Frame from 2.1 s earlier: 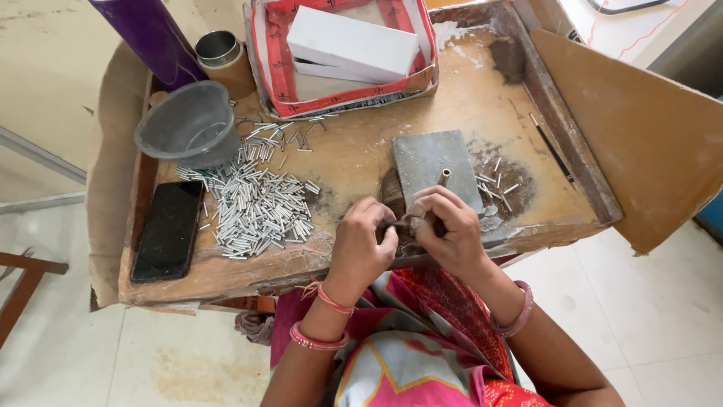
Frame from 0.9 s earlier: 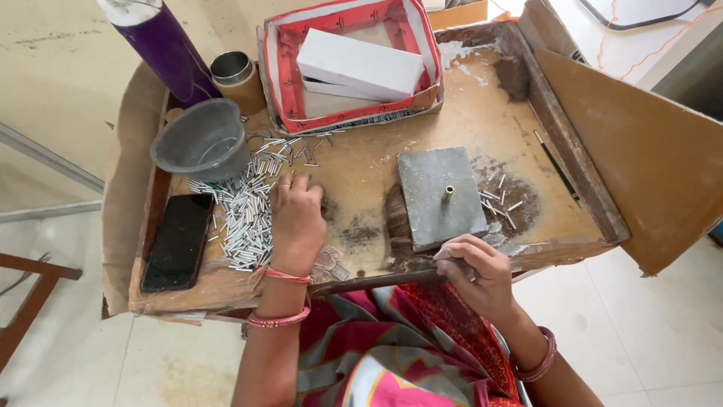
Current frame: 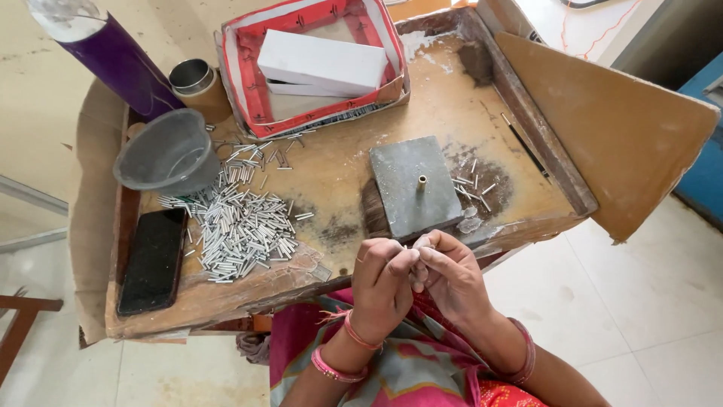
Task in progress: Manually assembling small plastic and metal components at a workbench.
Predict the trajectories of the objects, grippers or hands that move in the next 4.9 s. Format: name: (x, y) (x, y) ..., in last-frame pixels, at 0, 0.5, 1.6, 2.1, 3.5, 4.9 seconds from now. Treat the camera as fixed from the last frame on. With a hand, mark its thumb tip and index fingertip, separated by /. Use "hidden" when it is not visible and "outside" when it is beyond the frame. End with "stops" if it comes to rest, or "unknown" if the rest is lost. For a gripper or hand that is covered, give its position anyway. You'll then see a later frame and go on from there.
small grey sandpaper scrap: (421, 243) (437, 260) (439, 246) (441, 264) (460, 208) (380, 205)
small silver pin: (406, 249) (412, 258) (426, 262) (432, 269) (444, 209) (369, 214)
left hand: (407, 260)/(412, 250) (412, 270)/(418, 267) (420, 268)/(410, 267) (426, 267)/(420, 271) (419, 247)/(364, 184) (360, 226)/(358, 213)
right hand: (429, 249)/(425, 253) (441, 273)/(436, 265) (432, 273)/(432, 238) (443, 269)/(443, 261) (449, 215)/(454, 208) (382, 217)/(380, 210)

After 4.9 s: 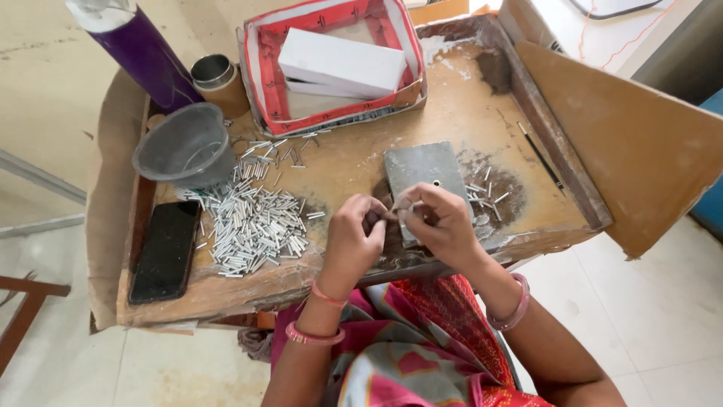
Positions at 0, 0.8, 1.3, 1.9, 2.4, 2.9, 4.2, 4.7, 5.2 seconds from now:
short brass tube: (436, 184) (436, 184) (436, 184) (436, 184) (434, 193) (428, 222) stops
small grey sandpaper scrap: (403, 205) hidden hidden hidden (456, 244) (451, 212) (450, 221) (448, 267) (426, 278)

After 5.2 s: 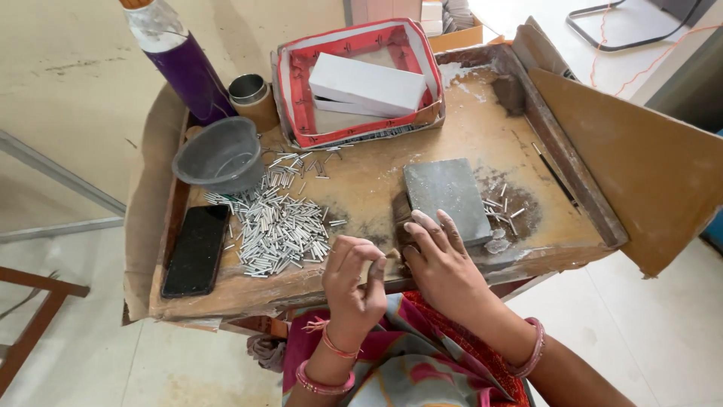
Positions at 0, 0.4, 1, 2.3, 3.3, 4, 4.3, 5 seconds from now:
small grey sandpaper scrap: (441, 267) (426, 275) (440, 270) (463, 267) (457, 272) (460, 270) (455, 259) (457, 274)
small silver pin: (337, 223) (337, 223) hidden (454, 274) (451, 274) (449, 272) (441, 267) (446, 276)
left hand: (377, 256)/(375, 256) (420, 275)/(415, 278) (364, 243)/(368, 239) (446, 281)/(437, 278) (447, 282)/(438, 277) (446, 279)/(438, 277) (439, 273)/(430, 272) (439, 277)/(433, 280)
right hand: (412, 263)/(406, 244) (426, 285)/(429, 272) (439, 273)/(442, 264) (469, 277)/(466, 272) (464, 281)/(459, 266) (459, 275)/(459, 269) (458, 274)/(460, 270) (454, 280)/(456, 268)

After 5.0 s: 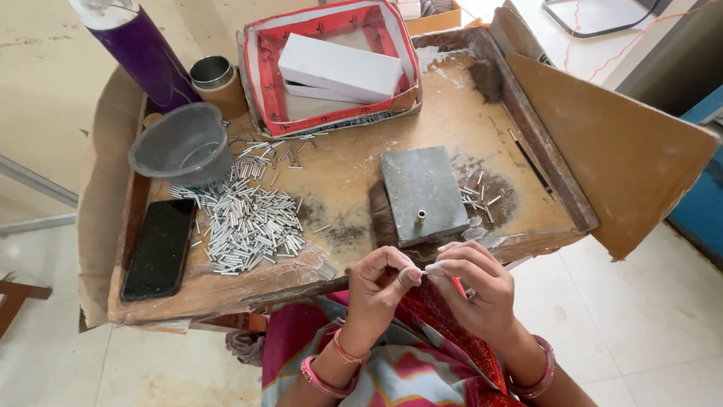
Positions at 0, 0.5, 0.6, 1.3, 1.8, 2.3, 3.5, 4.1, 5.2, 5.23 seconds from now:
small grey sandpaper scrap: (436, 268) (439, 273) (440, 268) (418, 260) hidden hidden hidden hidden (405, 257) (404, 257)
small silver pin: (425, 272) (428, 277) (429, 274) (411, 264) hidden hidden hidden hidden hidden hidden
left hand: (418, 271)/(412, 275) (425, 272)/(414, 281) (425, 276)/(414, 280) (409, 262)/(401, 275) (386, 253)/(369, 208) (356, 252)/(358, 217) (333, 246)/(325, 223) (370, 239)/(370, 228) (391, 259)/(391, 264) (374, 250)/(374, 250)
right hand: (433, 274)/(435, 262) (432, 278)/(438, 271) (433, 276)/(439, 269) (420, 273)/(419, 261) (431, 217)/(442, 200) (396, 232)/(394, 220) (390, 240)/(384, 227) (378, 235)/(378, 227) (408, 262)/(407, 256) (408, 262)/(407, 257)

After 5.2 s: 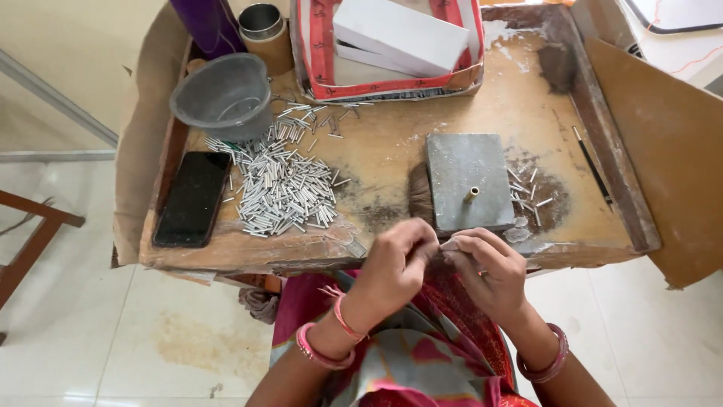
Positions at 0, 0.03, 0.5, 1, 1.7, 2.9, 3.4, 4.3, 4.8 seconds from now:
small grey sandpaper scrap: (450, 244) (448, 243) (449, 247) (468, 244) (481, 260) (480, 270) (492, 276) (469, 187) (462, 202)
small silver pin: hidden hidden hidden (460, 247) (458, 256) (469, 270) (476, 279) hidden hidden
left hand: (434, 243)/(432, 248) (416, 231)/(416, 231) (365, 213)/(377, 201) (458, 255)/(467, 246) (453, 265)/(460, 263) (465, 277)/(457, 272) (469, 279)/(461, 284) (429, 182)/(422, 160) (385, 163)/(413, 155)
right hand: (451, 250)/(452, 243) (451, 250)/(452, 244) (448, 251)/(449, 245) (479, 248)/(468, 251) (482, 272)/(480, 266) (483, 275)/(486, 266) (483, 281)/(491, 273) (470, 199)/(474, 182) (427, 220)/(426, 209)

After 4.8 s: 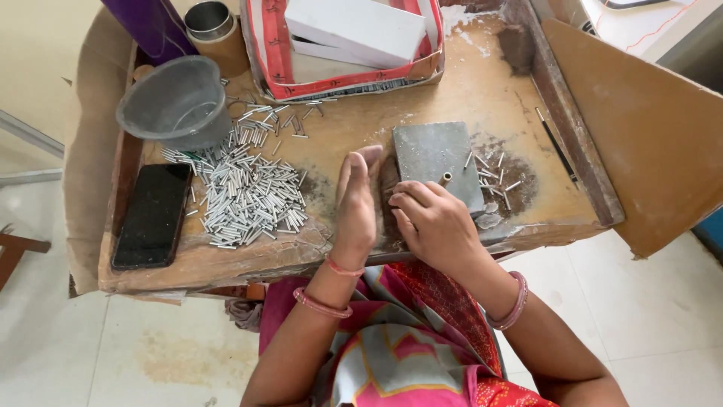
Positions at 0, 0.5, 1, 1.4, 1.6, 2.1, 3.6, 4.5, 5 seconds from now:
small grey sandpaper scrap: (429, 191) (424, 207) (418, 224) (417, 229) (427, 236) (426, 234) (459, 247) (459, 251) (452, 253)
left hand: (347, 158)/(377, 147) (387, 208)/(386, 200) (410, 234)/(415, 209) (406, 227)/(402, 223) (419, 239)/(413, 240) (307, 177)/(300, 171) (433, 257)/(429, 254) (441, 266)/(428, 262) (439, 262)/(429, 259)
right hand: (396, 213)/(394, 201) (398, 210)/(396, 201) (428, 227)/(425, 228) (412, 274)/(411, 259) (421, 251)/(432, 231) (429, 238)/(426, 231) (460, 258)/(458, 254) (462, 264)/(459, 257) (452, 261)/(451, 247)

